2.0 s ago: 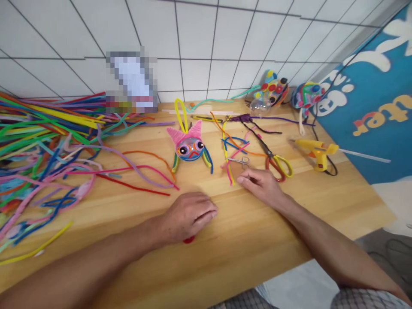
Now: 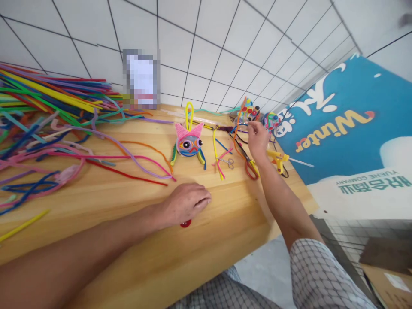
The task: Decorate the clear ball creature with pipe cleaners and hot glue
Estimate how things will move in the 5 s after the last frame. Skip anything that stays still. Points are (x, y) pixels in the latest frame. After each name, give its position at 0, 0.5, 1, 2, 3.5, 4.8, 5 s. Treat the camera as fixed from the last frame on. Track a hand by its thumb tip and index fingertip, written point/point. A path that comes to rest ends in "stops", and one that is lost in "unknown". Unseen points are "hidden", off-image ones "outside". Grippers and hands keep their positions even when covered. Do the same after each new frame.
blue pipe cleaner: (241, 126) (231, 136) (212, 153) (195, 128) (191, 136) (204, 142) (205, 160)
orange pipe cleaner: (239, 118) (225, 142) stops
left hand: (209, 198)/(206, 204) (231, 232)/(232, 227) (202, 171)/(199, 182) (176, 142)/(179, 143) (174, 149)/(182, 143) (189, 148)/(190, 139) (208, 163)/(206, 165)

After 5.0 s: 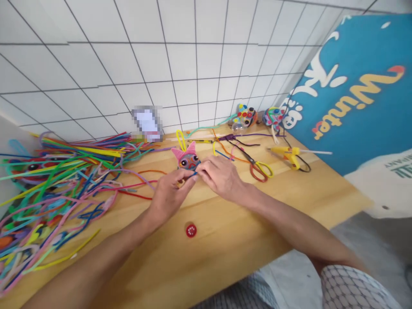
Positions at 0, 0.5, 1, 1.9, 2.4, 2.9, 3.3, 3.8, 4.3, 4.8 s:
blue pipe cleaner: (192, 175) (227, 189) (229, 181) (220, 176) (216, 172) (220, 177) (220, 179) (215, 179) (218, 184) (215, 178)
red and yellow scissors: (256, 166) (256, 166) (256, 166) (257, 181) (227, 201) (224, 200) (224, 199) (261, 170) stops
left hand: (196, 177)/(198, 179) (218, 196)/(219, 202) (216, 186)/(217, 190) (210, 180)/(212, 185) (206, 177)/(209, 183) (211, 182)/(214, 189) (211, 183)/(212, 192) (214, 182)/(213, 189) (223, 187)/(212, 185) (213, 184)/(214, 188)
right hand: (200, 170)/(198, 173) (223, 190)/(220, 188) (271, 171)/(271, 170) (252, 194)/(248, 173) (222, 212)/(220, 194) (216, 206)/(217, 194) (214, 205)/(221, 197) (255, 172)/(257, 165) (223, 183)/(221, 181) (217, 176)/(219, 174)

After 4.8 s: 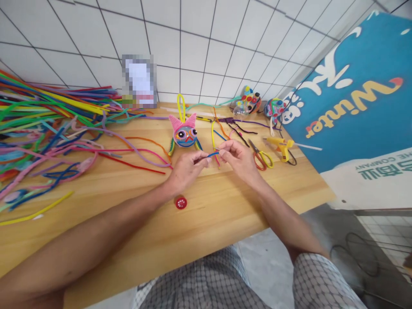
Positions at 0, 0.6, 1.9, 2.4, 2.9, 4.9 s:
blue pipe cleaner: (213, 154) (213, 156) (210, 154) (211, 153) (212, 153) (207, 167)
yellow hot glue gun: (281, 146) (281, 146) (281, 146) (281, 146) (281, 146) (220, 124)
left hand: (210, 160)/(209, 165) (207, 161)/(211, 162) (205, 155)/(210, 156) (205, 156)/(209, 157) (205, 156)/(207, 151) unknown
right hand: (217, 151)/(218, 151) (218, 156)/(213, 158) (218, 157)/(212, 158) (220, 154)/(219, 157) (218, 154)/(217, 157) (211, 130)/(218, 130)

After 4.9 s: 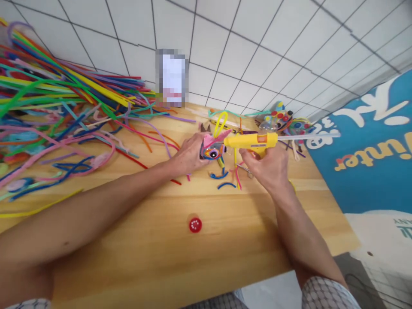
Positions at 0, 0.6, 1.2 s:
yellow hot glue gun: (253, 142) (244, 147) (242, 147)

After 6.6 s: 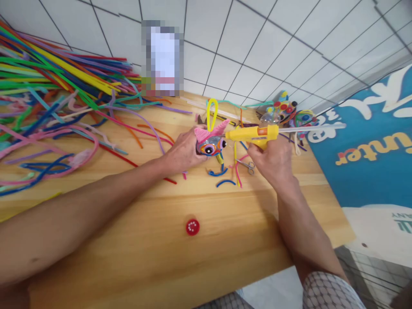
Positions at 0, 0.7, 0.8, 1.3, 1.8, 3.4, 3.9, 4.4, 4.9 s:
yellow hot glue gun: (255, 135) (252, 135) (252, 134) (251, 135) (250, 135) (248, 135) (300, 125) (313, 163) (309, 166)
right hand: (254, 145)/(253, 146) (254, 144)/(254, 141) (254, 144)/(253, 141) (254, 144)/(251, 141) (253, 145)/(252, 140) (254, 146)/(249, 137) (281, 131)/(284, 136) (304, 166)/(305, 167) (286, 179)/(286, 178)

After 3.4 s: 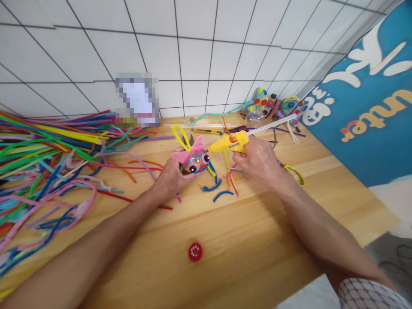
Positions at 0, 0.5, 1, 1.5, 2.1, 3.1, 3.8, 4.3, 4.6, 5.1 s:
blue pipe cleaner: (223, 193) (223, 193) (223, 193) (223, 193) (225, 193) (193, 155) stops
yellow hot glue gun: (231, 142) (275, 119) (313, 149) (308, 154) stops
right hand: (239, 151)/(234, 143) (259, 131)/(266, 134) (304, 154)/(307, 154) (285, 175)/(285, 173) (233, 191)/(233, 194) (205, 154)/(199, 153) (207, 154)/(198, 156) (211, 152)/(200, 156) (216, 151)/(206, 156) (213, 153)/(202, 156)

